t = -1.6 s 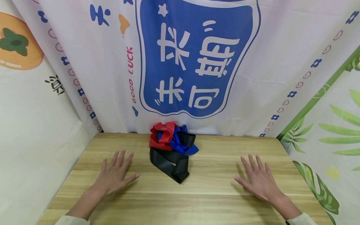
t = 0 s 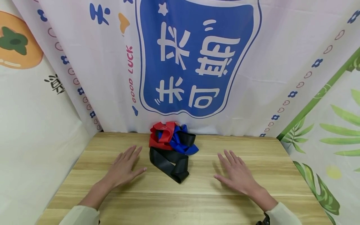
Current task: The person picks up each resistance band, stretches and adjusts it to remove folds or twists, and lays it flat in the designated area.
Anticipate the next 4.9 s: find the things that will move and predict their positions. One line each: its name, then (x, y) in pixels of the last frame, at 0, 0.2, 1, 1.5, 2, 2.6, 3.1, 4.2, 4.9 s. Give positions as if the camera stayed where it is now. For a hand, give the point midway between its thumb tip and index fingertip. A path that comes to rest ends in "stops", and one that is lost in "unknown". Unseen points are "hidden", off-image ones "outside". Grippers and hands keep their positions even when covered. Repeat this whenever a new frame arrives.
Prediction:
black resistance band: (168, 166) (168, 166) (168, 166) (167, 166) (168, 167) (169, 169) (171, 170) (175, 166) (177, 167)
left hand: (139, 157) (141, 155) (146, 151) (150, 150) (149, 152) (148, 154) (148, 156) stops
right hand: (211, 164) (206, 164) (181, 165) (172, 168) (175, 170) (180, 169) (182, 169) (195, 167) (196, 169)

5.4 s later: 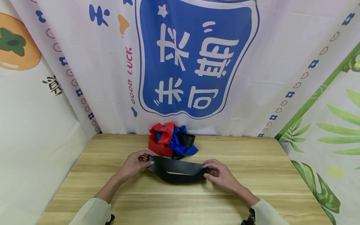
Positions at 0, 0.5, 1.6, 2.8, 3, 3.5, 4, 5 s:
black resistance band: (177, 169) (179, 169) (190, 172) (195, 171) (196, 172) (204, 175) (212, 175) (230, 176)
left hand: (149, 159) (149, 159) (155, 157) (160, 155) (162, 154) (173, 152) (185, 147) (209, 142)
right hand: (199, 171) (203, 172) (215, 180) (221, 180) (222, 180) (226, 187) (231, 195) (245, 200)

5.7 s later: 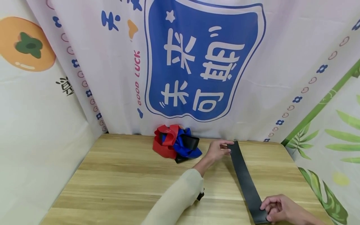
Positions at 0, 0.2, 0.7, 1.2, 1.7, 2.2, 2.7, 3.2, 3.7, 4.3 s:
black resistance band: (246, 182) (248, 182) (249, 184) (249, 186) stops
left hand: (227, 147) (229, 148) (232, 152) (234, 155) (234, 158) (233, 158) (230, 155) (225, 148) (214, 141) (194, 134)
right hand: (259, 213) (261, 213) (262, 214) (262, 216) (261, 219) (261, 221) (258, 211) (248, 191) (234, 173) (217, 160)

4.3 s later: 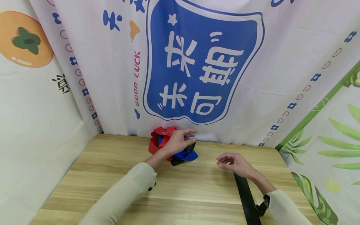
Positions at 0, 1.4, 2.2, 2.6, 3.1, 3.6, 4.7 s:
left hand: (192, 136) (153, 125) (154, 125) (155, 126) (157, 130) (154, 131) (139, 123)
right hand: (213, 163) (184, 139) (174, 132) (171, 130) (170, 133) (171, 134) (183, 129)

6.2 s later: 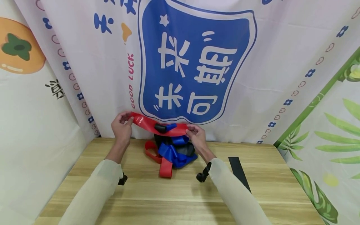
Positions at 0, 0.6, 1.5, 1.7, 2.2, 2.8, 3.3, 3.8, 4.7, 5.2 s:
red resistance band: (159, 129) (157, 127) (153, 126) (151, 124) (150, 124) (152, 123) (161, 131) (171, 141) (189, 152) (194, 162)
left hand: (127, 114) (124, 115) (122, 112) (121, 112) (118, 110) (117, 111) (129, 110) (146, 114) (163, 121) (172, 127)
right hand: (180, 128) (181, 126) (177, 128) (176, 127) (174, 125) (178, 127) (184, 137) (191, 154) (202, 173) (203, 186)

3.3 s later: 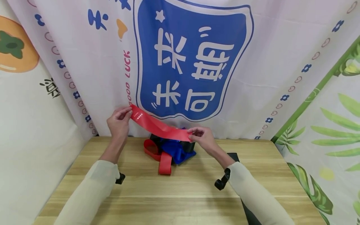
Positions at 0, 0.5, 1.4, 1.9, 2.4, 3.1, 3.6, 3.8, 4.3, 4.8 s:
red resistance band: (159, 129) (169, 139) (187, 149) (193, 159) (200, 167) (212, 179) (220, 185) (222, 187) (227, 187) (229, 188)
left hand: (126, 108) (143, 112) (161, 119) (170, 125) (183, 130) (199, 141) (206, 149) (208, 151) (212, 153) (215, 155)
right hand: (182, 135) (190, 151) (200, 170) (202, 182) (208, 194) (218, 209) (226, 214) (229, 215) (233, 217) (235, 219)

